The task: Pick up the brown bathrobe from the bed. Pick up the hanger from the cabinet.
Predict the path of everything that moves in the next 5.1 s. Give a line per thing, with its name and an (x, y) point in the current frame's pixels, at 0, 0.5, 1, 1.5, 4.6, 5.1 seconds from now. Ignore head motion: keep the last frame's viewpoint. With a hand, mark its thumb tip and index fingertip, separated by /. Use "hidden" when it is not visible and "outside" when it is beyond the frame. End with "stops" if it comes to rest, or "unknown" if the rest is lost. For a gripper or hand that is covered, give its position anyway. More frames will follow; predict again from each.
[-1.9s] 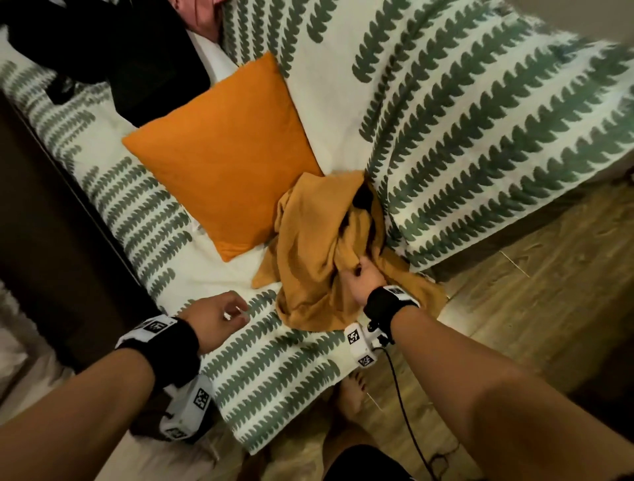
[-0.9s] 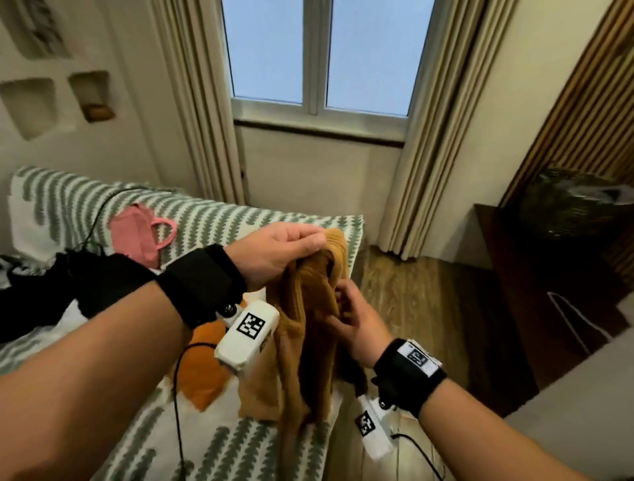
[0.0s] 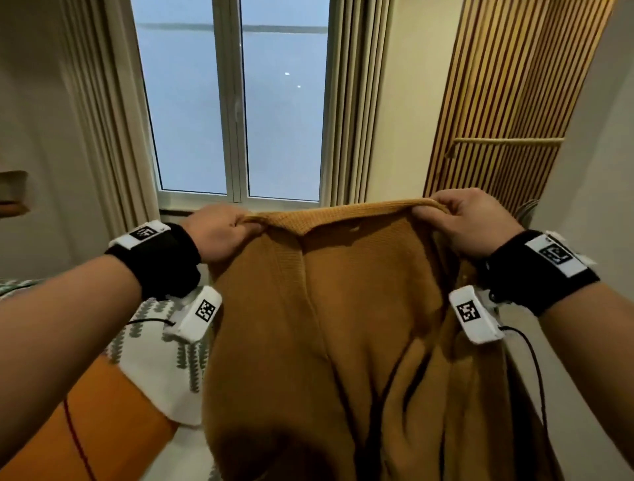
brown waffle-knit bathrobe: (357, 342) (363, 347) (370, 387) (370, 324) (415, 233) (406, 225)
gray hanger with metal hook: hidden hidden hidden hidden (473, 349) (433, 269)
left hand: (264, 226)/(255, 241) (327, 240)/(327, 255) (382, 314)/(386, 302) (380, 311)/(373, 287) (413, 236)/(411, 237) (418, 220)/(423, 219)
right hand: (414, 205)/(419, 223) (416, 218)/(401, 237) (373, 292)/(360, 290) (381, 261)/(374, 257) (448, 306)/(443, 314) (431, 223)/(425, 236)

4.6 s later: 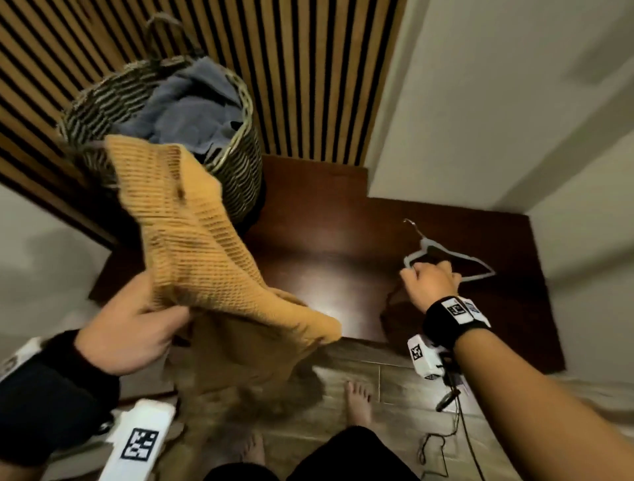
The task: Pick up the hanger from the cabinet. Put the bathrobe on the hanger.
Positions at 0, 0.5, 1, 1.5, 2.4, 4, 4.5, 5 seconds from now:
brown waffle-knit bathrobe: (218, 273) (322, 404) hidden hidden hidden outside (542, 329) (602, 361)
gray hanger with metal hook: (446, 261) (598, 412) hidden hidden hidden hidden outside hidden
left hand: (238, 292)/(251, 309) (355, 307)/(412, 273) unknown
right hand: (403, 267)/(410, 285) outside unknown

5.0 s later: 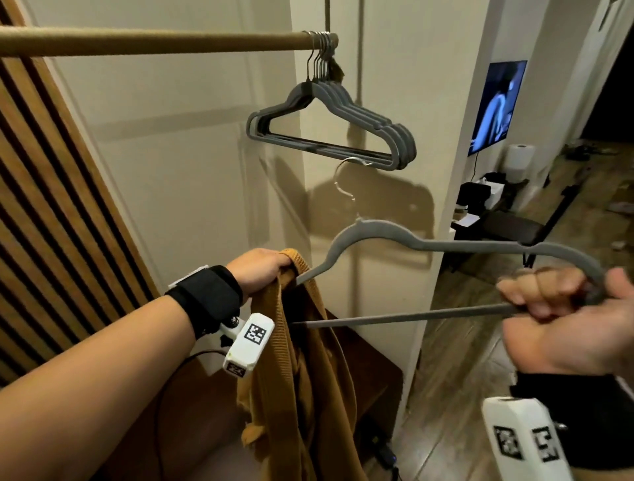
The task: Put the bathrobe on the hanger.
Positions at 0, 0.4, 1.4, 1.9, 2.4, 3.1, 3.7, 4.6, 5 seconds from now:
brown waffle-knit bathrobe: (297, 382) (291, 361) (297, 383) (263, 345) (223, 374) (248, 358) (236, 331) (289, 321) (275, 319)
gray hanger with metal hook: (406, 273) (320, 281) (322, 291) (251, 207) (200, 294) (238, 273) (219, 242) (283, 232) (275, 232)
left hand: (287, 260)/(301, 276) (264, 217)/(276, 227) (292, 264)/(289, 269) (202, 163)/(219, 192) (158, 266)/(149, 262) (208, 275)/(197, 266) (165, 224)/(175, 223) (222, 236)/(220, 233) (200, 235)/(216, 221)
right hand: outside/(595, 278) (442, 333)/(436, 358) (449, 310)/(413, 336) (310, 333)/(305, 332) (293, 240)/(297, 251) (295, 236)/(291, 246) (281, 230)/(271, 228) (345, 219)/(335, 225) (346, 241)/(335, 221)

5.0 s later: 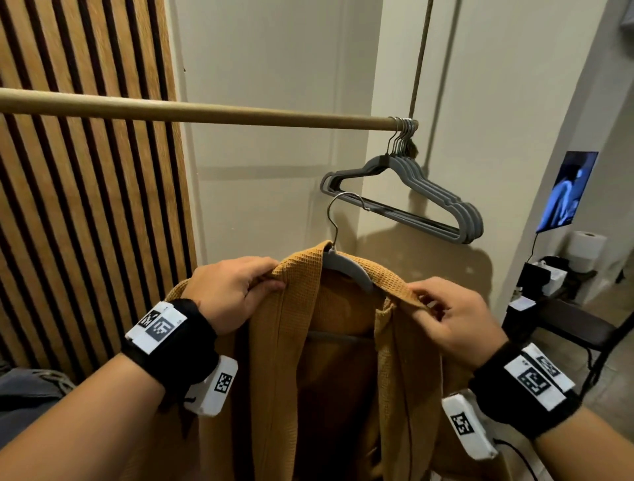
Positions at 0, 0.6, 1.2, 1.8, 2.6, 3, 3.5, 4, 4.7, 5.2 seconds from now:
brown waffle-knit bathrobe: (327, 372) (316, 372) (317, 362) (333, 361) (307, 361) (295, 349) (312, 361) (317, 369) (324, 376) (314, 380)
gray hanger with metal hook: (340, 288) (318, 269) (326, 267) (358, 271) (319, 257) (299, 237) (345, 264) (361, 277) (355, 280) (361, 302)
left hand: (281, 280)/(289, 267) (267, 282)/(269, 268) (271, 232)/(280, 235) (268, 270)/(267, 267) (224, 258)/(232, 256) (201, 249)/(212, 247) (247, 259)/(254, 256) (246, 256)/(251, 263) (272, 275)/(287, 264) (280, 289)/(291, 282)
right hand: (404, 309)/(396, 288) (380, 311)/(363, 295) (378, 287)/(368, 279) (424, 258)/(412, 263) (426, 318)/(422, 307) (468, 274)/(451, 275) (384, 271)/(375, 251) (375, 290)/(384, 280) (399, 269)/(389, 267) (406, 241)/(397, 259)

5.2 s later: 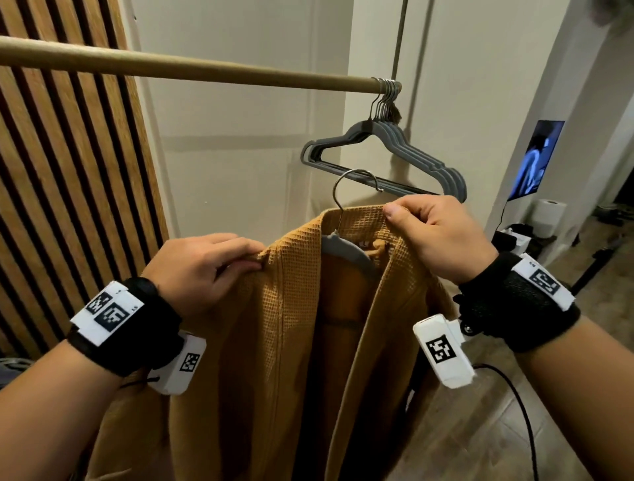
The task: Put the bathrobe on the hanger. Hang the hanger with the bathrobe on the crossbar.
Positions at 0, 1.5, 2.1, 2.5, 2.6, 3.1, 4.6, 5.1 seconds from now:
brown waffle-knit bathrobe: (297, 347) (302, 346) (294, 350) (288, 350) (284, 340) (310, 321) (273, 294) (231, 287)
gray hanger with metal hook: (342, 268) (311, 242) (311, 261) (285, 246) (289, 236) (324, 193) (251, 160) (209, 143)
left hand: (258, 259)/(269, 252) (230, 276)/(235, 267) (228, 282)/(239, 266) (199, 263)/(207, 254) (196, 243)/(204, 234) (233, 205)/(236, 204) (193, 165)/(194, 167) (163, 156)/(167, 160)
right hand: (386, 204)/(377, 224) (401, 243)/(394, 241) (396, 229)/(391, 237) (399, 282)/(399, 277) (421, 285)/(419, 280) (438, 249)/(424, 221) (433, 228)/(423, 224) (374, 247)/(382, 253)

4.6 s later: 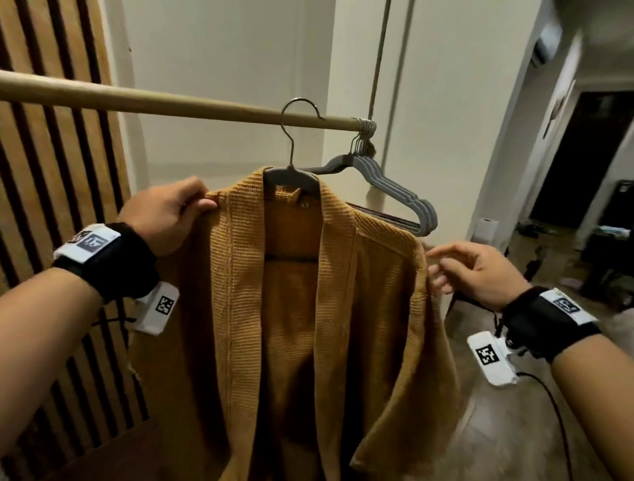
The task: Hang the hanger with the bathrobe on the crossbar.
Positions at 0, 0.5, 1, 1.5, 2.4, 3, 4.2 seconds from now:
brown waffle-knit bathrobe: (292, 327) (249, 324) (227, 322) (216, 305) (221, 310) (239, 329) (234, 350)
gray hanger with metal hook: (291, 201) (249, 186) (208, 195) (174, 184) (188, 184) (203, 194) (203, 194)
left hand: (211, 202)/(205, 202) (178, 192)/(174, 195) (158, 203)/(162, 207) (147, 201)/(144, 216) (159, 202)/(148, 192) (256, 355)/(252, 341) (232, 362)/(208, 347)
right hand: (438, 256)/(430, 253) (383, 275)/(391, 280) (331, 232)/(330, 225) (275, 197)/(282, 203) (302, 246)/(307, 232) (348, 331)/(344, 294) (347, 336)/(342, 327)

